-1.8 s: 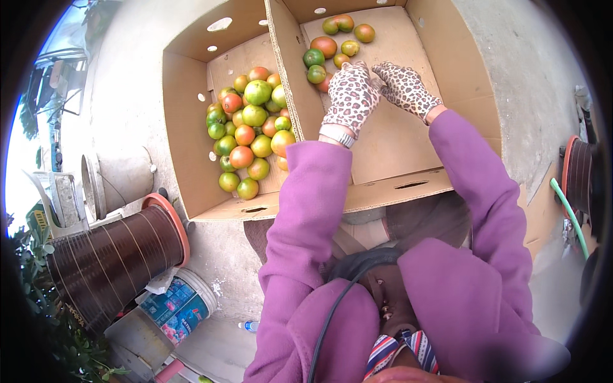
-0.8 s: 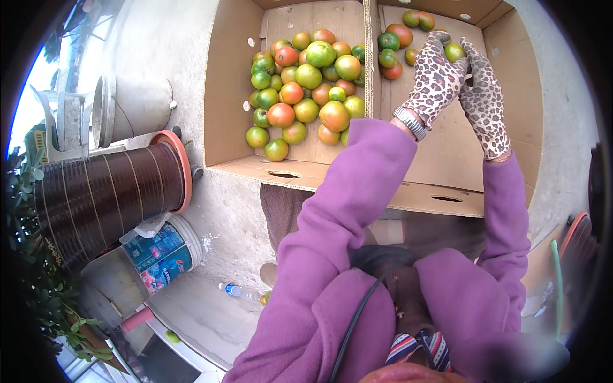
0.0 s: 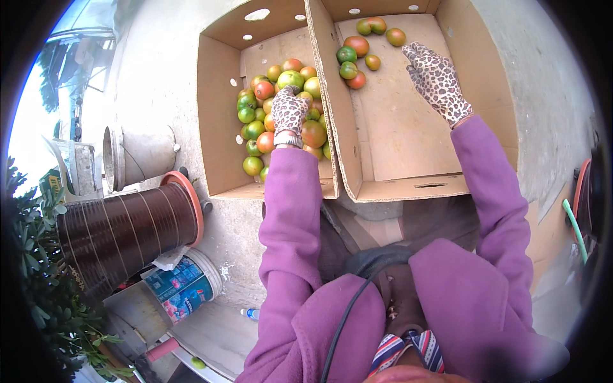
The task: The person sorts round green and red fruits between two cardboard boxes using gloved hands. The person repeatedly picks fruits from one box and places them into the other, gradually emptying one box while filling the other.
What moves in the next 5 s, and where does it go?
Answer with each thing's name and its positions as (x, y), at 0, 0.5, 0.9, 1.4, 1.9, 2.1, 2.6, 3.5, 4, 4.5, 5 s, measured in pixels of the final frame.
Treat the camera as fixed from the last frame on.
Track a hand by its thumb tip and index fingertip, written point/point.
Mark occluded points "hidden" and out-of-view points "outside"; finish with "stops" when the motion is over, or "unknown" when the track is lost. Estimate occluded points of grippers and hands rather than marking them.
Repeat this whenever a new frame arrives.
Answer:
orange-green tomato: (396, 37) (396, 37) (416, 42) (403, 77) (272, 105) (253, 152) (260, 167) stops
small olive-orange tomato: (373, 62) (373, 62) (373, 62) (373, 62) (373, 62) (373, 62) (373, 62) (375, 73) (424, 78) (385, 52) (290, 114)
left hand: (307, 93)/(294, 84) (393, 70)/(383, 53) (413, 120)/(399, 109) (430, 83)/(410, 63) (294, 100)/(273, 86) (263, 157)/(246, 141) (258, 123)/(245, 110) (422, 95)/(417, 79) (436, 83)/(421, 61) (397, 59)/(373, 41) (295, 125)/(291, 110)
right hand: (414, 67)/(408, 48) (424, 78)/(415, 62) (418, 50)/(425, 30) (416, 90)/(426, 56) (415, 92)/(413, 67) (414, 96)/(411, 74) (416, 99)/(415, 80) (389, 74)/(387, 60) (429, 88)/(429, 65) (418, 80)/(417, 51) (414, 87)/(409, 68)

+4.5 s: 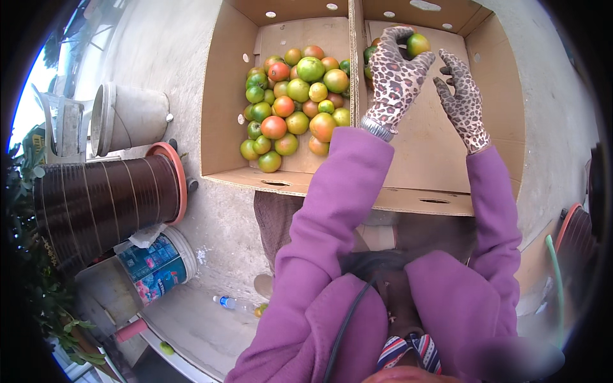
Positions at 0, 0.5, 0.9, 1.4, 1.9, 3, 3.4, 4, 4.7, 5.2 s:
small olive-orange tomato: (418, 44) (300, 95) (306, 113) stops
large red-orange tomato: (386, 47) (386, 47) (386, 47) (384, 45) (432, 64) (275, 72) (274, 84) stops
small green tomato: (375, 70) (375, 70) (375, 70) (375, 70) (375, 70) (375, 70) (375, 70) (462, 80) (456, 69) (258, 80)
left hand: (424, 54)/(403, 34) (303, 107)/(301, 92) (385, 48)/(379, 28) (407, 114)/(402, 110) (433, 84)/(409, 63) (273, 68)/(261, 72) (329, 37)/(304, 23) (445, 114)/(436, 96) (460, 70)/(454, 56) (274, 78)/(262, 75)
right hand: (435, 79)/(439, 52) (428, 86)/(426, 68) (426, 89)/(425, 72) (405, 55)/(387, 37) (428, 81)/(437, 50) (426, 102)/(425, 82) (425, 109)/(424, 89) (461, 90)/(460, 78) (461, 87)/(469, 62) (455, 89)/(456, 73)

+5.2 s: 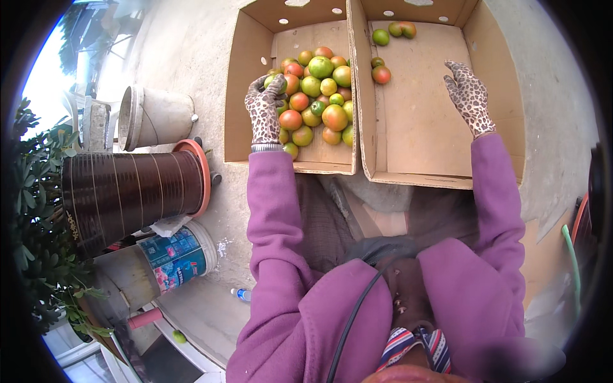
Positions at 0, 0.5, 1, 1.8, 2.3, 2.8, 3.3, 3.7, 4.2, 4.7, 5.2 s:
small green tomato: (272, 82) (266, 102) (262, 117) stops
double-lobed green and orange tomato: (402, 30) (402, 30) (402, 30) (410, 46) (396, 62) (320, 145) (313, 152) stops
red tomato with green top: (381, 75) (381, 75) (381, 75) (381, 75) (381, 75) (381, 75) (381, 75) (381, 75) (380, 77) (418, 49) (406, 43)
left hand: (284, 80)/(275, 78) (259, 102)/(243, 98) (422, 83)/(415, 68) (426, 84)/(406, 60) (400, 66)/(387, 48) (321, 142)/(311, 140) (332, 77)/(327, 76) (429, 63)/(420, 51) (430, 72)/(416, 54) (430, 51)/(416, 44) (421, 48)/(408, 38)
right hand: (449, 78)/(449, 63) (444, 82)/(443, 68) (435, 96)/(429, 83) (412, 53)/(419, 39) (440, 83)/(447, 63) (436, 94)/(437, 84) (436, 100)/(437, 90) (425, 114)/(423, 100) (385, 76)/(386, 60) (425, 65)/(424, 37) (421, 62)/(416, 32)

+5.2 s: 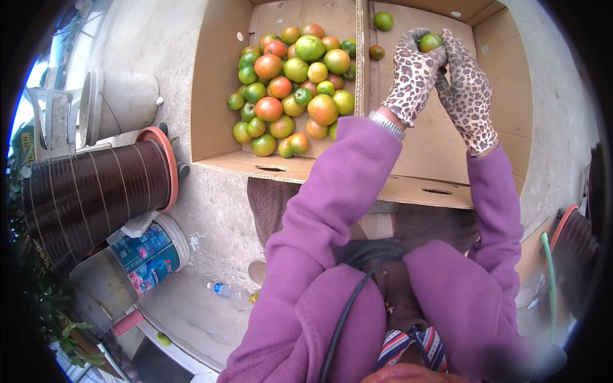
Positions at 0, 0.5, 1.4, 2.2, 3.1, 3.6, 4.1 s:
red tomato with green top: (431, 43) (404, 23) hidden (295, 126) stops
tiny green and red tomato: (376, 53) (376, 53) (376, 53) (369, 54) (416, 49) hidden hidden
left hand: (444, 51)/(428, 34) (418, 31)/(394, 10) (390, 34)/(382, 23) (406, 83)/(398, 79) (426, 53)/(417, 38) (333, 60)/(326, 52) (439, 58)/(440, 38)
right hand: (439, 66)/(443, 32) (411, 112)/(394, 99) (446, 69)/(440, 44) (383, 59)/(378, 41) (436, 70)/(441, 44) (442, 69)/(445, 51) (436, 83)/(435, 66)

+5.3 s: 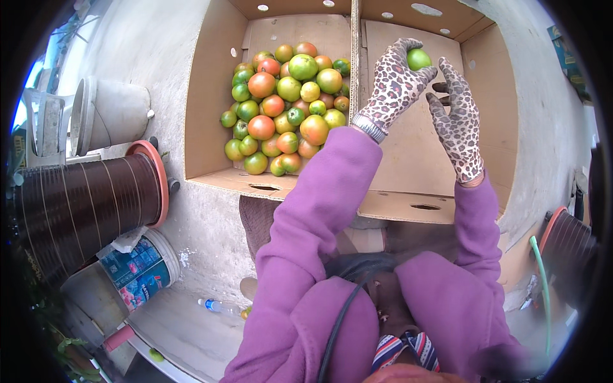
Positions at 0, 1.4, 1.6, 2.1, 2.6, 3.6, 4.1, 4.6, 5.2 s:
large red-orange tomato: (262, 84) (262, 84) (262, 84) (262, 84) (262, 84) (257, 76) (415, 71) (404, 106) hidden
large orange and green tomato: (314, 129) (314, 129) (310, 118) (297, 79) (421, 75) (434, 88) (439, 95) stops
left hand: (437, 70)/(420, 48) (314, 130)/(304, 106) (316, 133)/(315, 109) (306, 76)/(281, 61) (377, 48)/(357, 27) (263, 72)/(254, 67) (396, 47)/(392, 42) (300, 69)/(287, 59) (305, 72)/(296, 49)
right hand: (432, 94)/(439, 62) (422, 91)/(419, 76) (415, 94)/(409, 79) (403, 91)/(406, 63) (414, 89)/(429, 61) (435, 81)/(433, 62) (401, 91)/(424, 52) (403, 115)/(407, 93) (406, 98)/(400, 76)

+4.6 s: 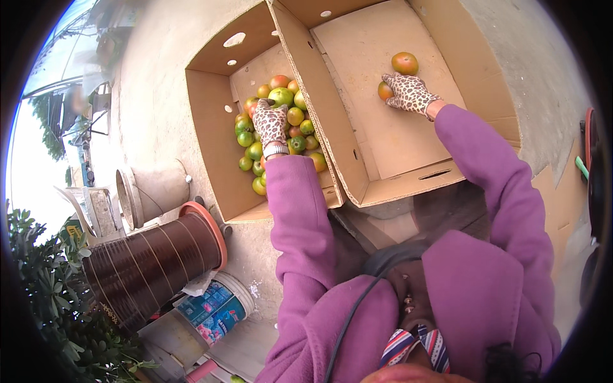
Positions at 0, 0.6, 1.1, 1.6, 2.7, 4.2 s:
small yellow-green tomato: (295, 116) (295, 116) hidden hidden (372, 53) hidden
large bright green tomato: (281, 97) (283, 98) (345, 75) (432, 55) (437, 64) (437, 64)
medium yellow-green tomato: (279, 123) (279, 123) (279, 123) (279, 123) (279, 123) (370, 42)
left hand: (281, 104)/(269, 100) (290, 103)/(273, 88) (358, 87)/(319, 45) (291, 114)/(278, 103) (289, 78)/(274, 68) (298, 65)/(274, 52)
right hand: (389, 98)/(383, 76) (383, 82)/(366, 65) (349, 98)/(335, 55) (431, 64)/(431, 39) (377, 65)/(361, 42) (377, 56)/(368, 25)

